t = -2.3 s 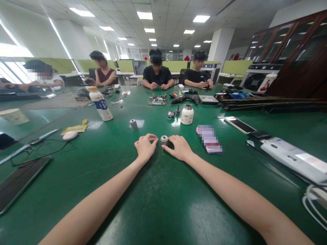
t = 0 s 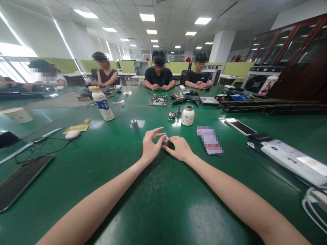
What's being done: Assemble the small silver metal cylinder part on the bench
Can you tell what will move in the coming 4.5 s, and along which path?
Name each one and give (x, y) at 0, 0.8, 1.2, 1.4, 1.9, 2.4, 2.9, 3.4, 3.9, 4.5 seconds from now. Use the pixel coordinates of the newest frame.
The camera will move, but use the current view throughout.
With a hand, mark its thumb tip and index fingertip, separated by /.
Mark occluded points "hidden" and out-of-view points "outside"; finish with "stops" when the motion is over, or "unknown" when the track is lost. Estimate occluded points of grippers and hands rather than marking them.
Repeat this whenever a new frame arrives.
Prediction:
left hand: (163, 135)/(163, 130) (165, 137)/(164, 134) (157, 138)/(155, 136) (157, 138)/(156, 134) (164, 136)/(163, 134) (160, 133)/(156, 134) (159, 135)/(156, 133) (159, 135)/(156, 133) (166, 136)/(162, 134) (161, 134)/(158, 133)

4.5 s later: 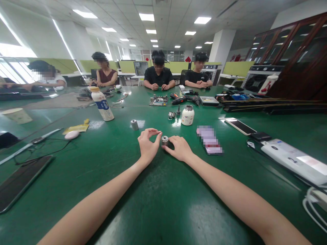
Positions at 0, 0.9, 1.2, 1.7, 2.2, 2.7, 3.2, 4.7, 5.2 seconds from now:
left hand: (160, 134)/(158, 133) (165, 136)/(162, 133) (166, 137)/(163, 134) (164, 137)/(162, 133) (165, 136)/(161, 132) (159, 140)/(157, 136) (164, 135)/(162, 134) (159, 141)/(158, 138) (167, 137)/(164, 135)

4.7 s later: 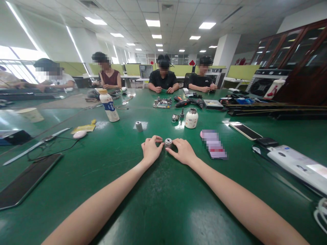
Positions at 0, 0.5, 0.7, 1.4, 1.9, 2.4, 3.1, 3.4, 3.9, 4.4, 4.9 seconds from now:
left hand: (163, 143)/(162, 140) (171, 140)/(168, 137) (170, 140)/(167, 137) (169, 140)/(167, 136) (167, 140)/(166, 135) (162, 138)/(159, 136) (167, 138)/(166, 136) (168, 139)/(167, 137) (168, 140)/(166, 135) (161, 142)/(159, 138) (167, 138)/(165, 135)

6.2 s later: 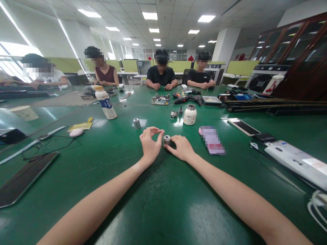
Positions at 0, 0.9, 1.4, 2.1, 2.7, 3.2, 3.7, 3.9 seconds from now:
left hand: (162, 132)/(159, 132) (168, 136)/(166, 133) (167, 136)/(164, 132) (161, 139)/(160, 136) (168, 136)/(164, 133) (167, 136)/(164, 133) (159, 138)/(157, 136) (162, 133)/(157, 132)

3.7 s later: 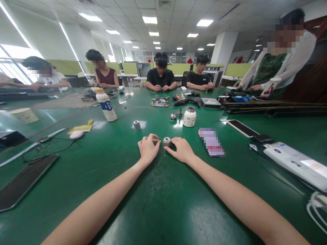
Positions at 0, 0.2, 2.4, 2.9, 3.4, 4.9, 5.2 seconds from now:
left hand: (159, 140)/(157, 138) (162, 135)/(158, 134) (168, 139)/(164, 136) (161, 135)/(156, 133) (161, 142)/(158, 136) (167, 139)/(166, 134) (161, 135)/(160, 135)

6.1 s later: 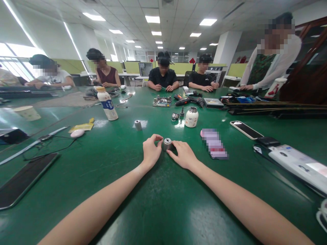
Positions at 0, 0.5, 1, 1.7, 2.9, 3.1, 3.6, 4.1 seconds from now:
left hand: (161, 141)/(163, 140) (166, 142)/(168, 143) (166, 142)/(169, 143) (170, 146)/(166, 143) (174, 147)/(170, 142) stops
right hand: (168, 151)/(169, 145) (168, 152)/(169, 146) (168, 152)/(169, 146) (173, 150)/(164, 139) (172, 143)/(171, 141) (172, 143)/(170, 141) (177, 138)/(176, 138) (177, 144)/(177, 144)

